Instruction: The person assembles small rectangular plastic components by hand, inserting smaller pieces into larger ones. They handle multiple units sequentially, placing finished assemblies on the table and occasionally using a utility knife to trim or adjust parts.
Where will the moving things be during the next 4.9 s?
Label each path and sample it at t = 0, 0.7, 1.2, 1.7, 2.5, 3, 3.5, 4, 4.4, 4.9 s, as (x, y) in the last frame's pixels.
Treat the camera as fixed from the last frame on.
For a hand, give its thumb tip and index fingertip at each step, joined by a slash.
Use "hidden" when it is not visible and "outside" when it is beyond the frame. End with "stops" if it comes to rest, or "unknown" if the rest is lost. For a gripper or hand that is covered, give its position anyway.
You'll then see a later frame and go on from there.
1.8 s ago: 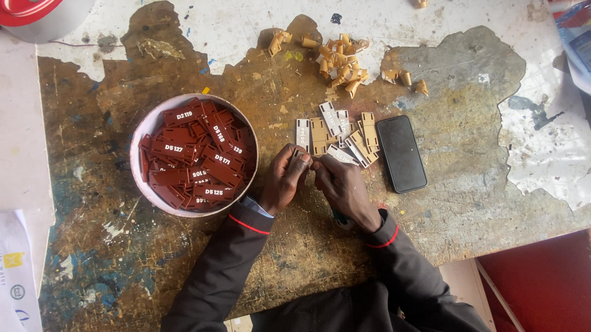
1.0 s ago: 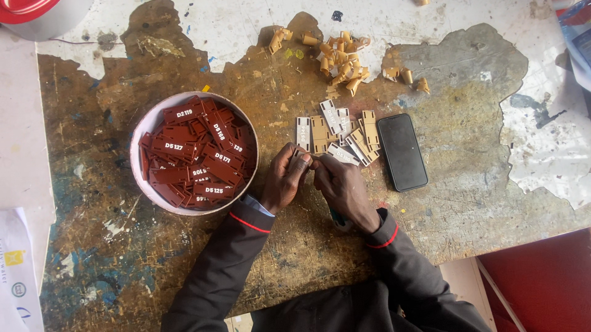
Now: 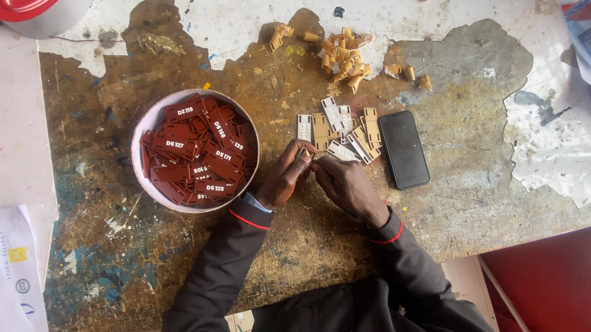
teal and red utility knife: (342, 206) (345, 204) (347, 205) hidden hidden (353, 196) (348, 181) (344, 179) (349, 181) (349, 179)
tan backing paper: (305, 155) (301, 158) (308, 159) (311, 159) (309, 163) stops
left hand: (307, 157)/(314, 152) (305, 155)/(313, 144) (307, 155)/(319, 153) (312, 157)/(322, 149) (307, 157)/(308, 126) (299, 149)/(318, 142) (309, 153)/(326, 157) (302, 147)/(324, 149) (303, 148)/(327, 150) (301, 149)/(322, 152)
right hand: (318, 168)/(319, 174) (321, 165)/(321, 171) (320, 162)/(323, 172) (317, 163)/(327, 174) (317, 169)/(324, 175) (327, 152)/(329, 144) (314, 161)/(313, 160) (314, 160)/(309, 161) (312, 160)/(308, 160) (317, 161)/(312, 165)

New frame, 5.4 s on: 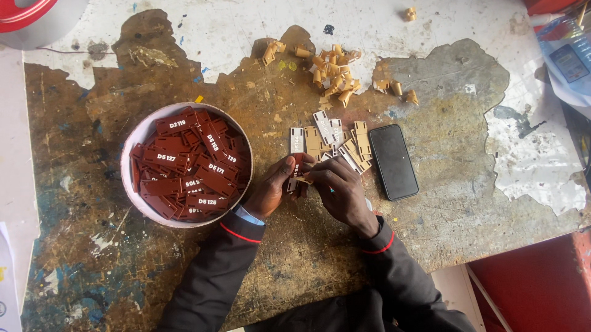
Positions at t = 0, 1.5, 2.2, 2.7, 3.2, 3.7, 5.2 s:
dark red plastic number tag: (296, 174) (285, 163) (285, 159) (283, 154) (282, 150) (282, 151) (285, 156)
teal and red utility knife: (343, 191) (336, 192) (324, 183) (328, 185) (327, 171) (331, 168) (315, 179)
tan backing paper: (304, 179) (315, 178) (314, 91) stops
left hand: (292, 159)/(312, 162) (280, 152)/(294, 144) (276, 153)/(297, 139) (279, 150)/(288, 135) (285, 154)/(286, 136) (284, 154)/(288, 139) (288, 156)/(295, 153)
right hand: (311, 175)/(307, 180) (321, 177)/(316, 164) (317, 166)/(317, 159) (316, 192)/(315, 172) (319, 176)/(317, 152) (326, 175)/(323, 156) (307, 184)/(297, 163)

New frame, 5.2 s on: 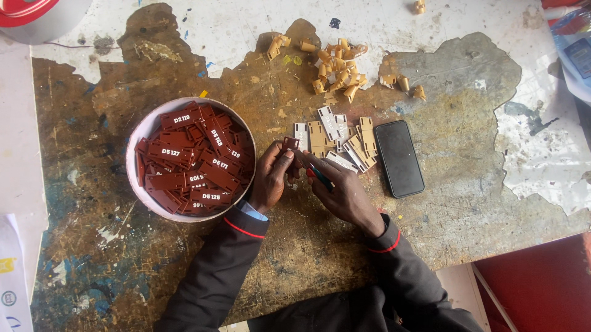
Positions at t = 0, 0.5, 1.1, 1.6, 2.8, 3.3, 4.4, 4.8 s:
teal and red utility knife: (319, 175) (320, 177) (321, 178) (322, 178) (325, 172) (332, 168) (328, 165) (328, 164)
left hand: (292, 152)/(299, 149) (291, 153)/(299, 152) (292, 154)/(299, 151) (292, 155)/(300, 152) (298, 157)/(292, 135) (296, 159)/(289, 135) (294, 159)/(288, 124) (293, 162)/(284, 122)
right hand: (311, 181)/(301, 159) (313, 181)/(303, 161) (314, 181)/(305, 158) (314, 182)/(304, 158) (315, 179)/(306, 154) (324, 174)/(315, 150) (316, 175)/(303, 158) (313, 174)/(303, 157)

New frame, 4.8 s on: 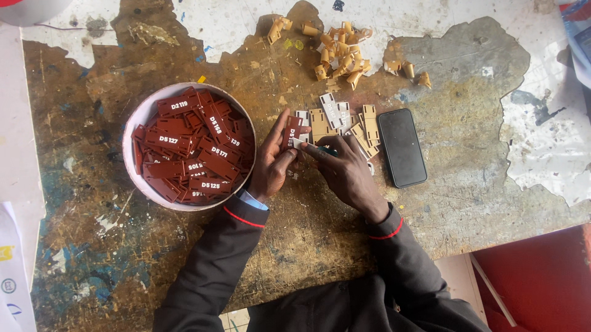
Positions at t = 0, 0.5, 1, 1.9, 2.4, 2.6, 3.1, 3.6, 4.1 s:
teal and red utility knife: (330, 152) (330, 153) (330, 153) (331, 151) (334, 150) (334, 150) (332, 158) (330, 152) (328, 164)

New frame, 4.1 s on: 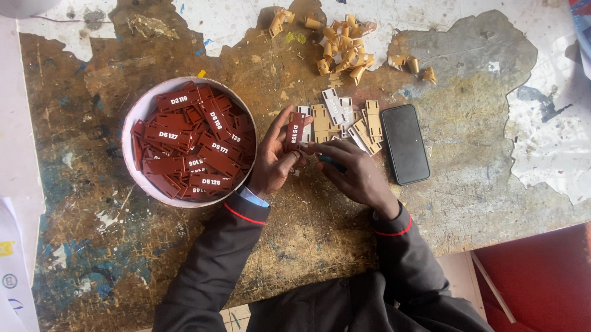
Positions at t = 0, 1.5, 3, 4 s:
teal and red utility knife: (331, 161) (336, 148) stops

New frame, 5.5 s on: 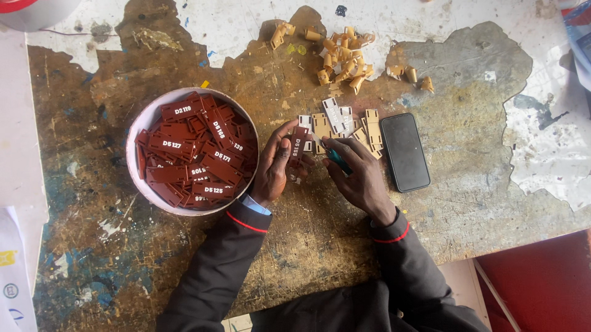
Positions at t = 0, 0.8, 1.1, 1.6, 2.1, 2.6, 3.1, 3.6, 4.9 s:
left hand: (285, 139)/(297, 119) (300, 163)/(292, 116) (299, 163)/(292, 115) (300, 163)/(292, 116) (300, 163)/(291, 115) (298, 163)/(293, 114) (296, 161)/(290, 116) (299, 160)/(289, 114) (301, 160)/(291, 116)
right hand: (326, 159)/(324, 139) (322, 168)/(311, 156) (321, 168)/(313, 159) (322, 168)/(311, 156) (322, 167)/(310, 156) (321, 167)/(310, 156) (321, 168)/(310, 157) (319, 167)/(310, 155) (334, 166)/(324, 148)

